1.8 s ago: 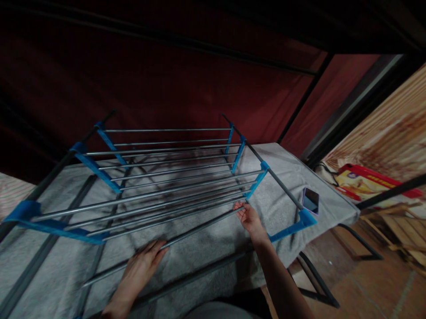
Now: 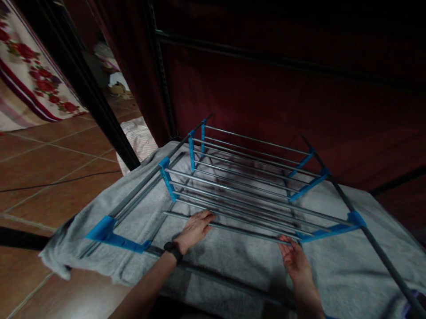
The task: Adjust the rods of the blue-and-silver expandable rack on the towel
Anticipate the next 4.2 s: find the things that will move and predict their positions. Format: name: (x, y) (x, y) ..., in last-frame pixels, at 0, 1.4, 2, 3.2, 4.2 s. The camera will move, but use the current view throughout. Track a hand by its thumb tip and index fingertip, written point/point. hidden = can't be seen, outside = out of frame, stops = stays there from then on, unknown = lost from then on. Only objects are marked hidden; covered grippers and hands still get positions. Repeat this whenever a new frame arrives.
silver metal rod: (223, 227) (223, 225) (215, 237) (218, 233) (221, 234)
left hand: (209, 227)/(216, 219) (207, 224)/(212, 222) (203, 237)/(207, 234) (207, 237)/(208, 229) (208, 238)/(207, 230)

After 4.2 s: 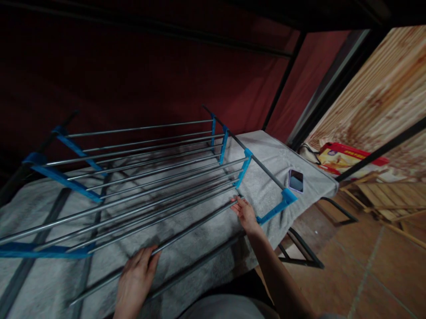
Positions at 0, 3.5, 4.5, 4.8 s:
silver metal rod: (172, 240) hidden (196, 252) (161, 275)
right hand: (237, 198)/(239, 200) (310, 211)/(307, 203) (289, 210)/(297, 194) (277, 216)/(290, 197)

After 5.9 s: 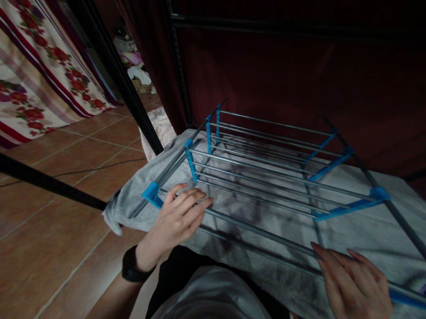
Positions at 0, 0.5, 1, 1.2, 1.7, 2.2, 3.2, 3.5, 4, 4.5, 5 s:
left hand: (199, 211)/(212, 204) (165, 186)/(161, 183) (165, 186)/(157, 185) (165, 187)/(158, 187) (146, 191)/(155, 187) (136, 190)/(154, 185) stops
right hand: (323, 263)/(320, 247) (324, 268)/(318, 250) (326, 272)/(321, 252) (326, 275)/(319, 254) (326, 269)/(324, 254) stops

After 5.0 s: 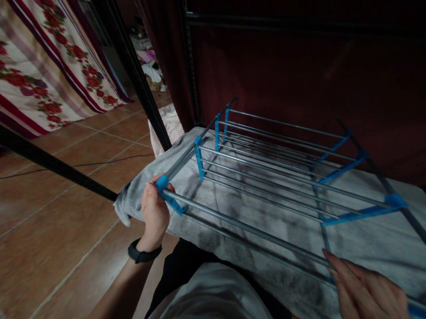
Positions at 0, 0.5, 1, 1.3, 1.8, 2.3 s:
left hand: (149, 183)/(164, 178) (149, 183)/(164, 178) (151, 185)/(167, 178) (153, 186)/(168, 180) (155, 185)/(168, 181) (158, 183)/(168, 183)
right hand: (335, 274)/(332, 256) (333, 273)/(331, 255) (332, 276)/(329, 256) (332, 274)/(327, 254) (328, 275)/(323, 254) (326, 270)/(320, 255)

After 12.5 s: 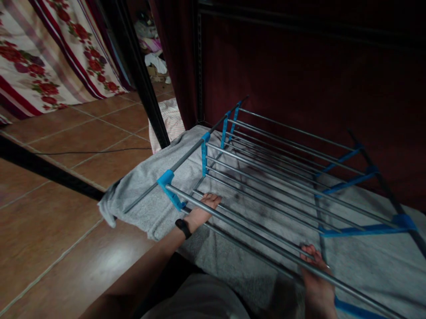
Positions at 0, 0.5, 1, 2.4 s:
silver metal rod: (253, 225) (250, 223) (251, 221) (243, 210)
left hand: (215, 205)/(220, 206) (214, 205)/(220, 206) (218, 207)/(224, 207) (212, 198)/(212, 192)

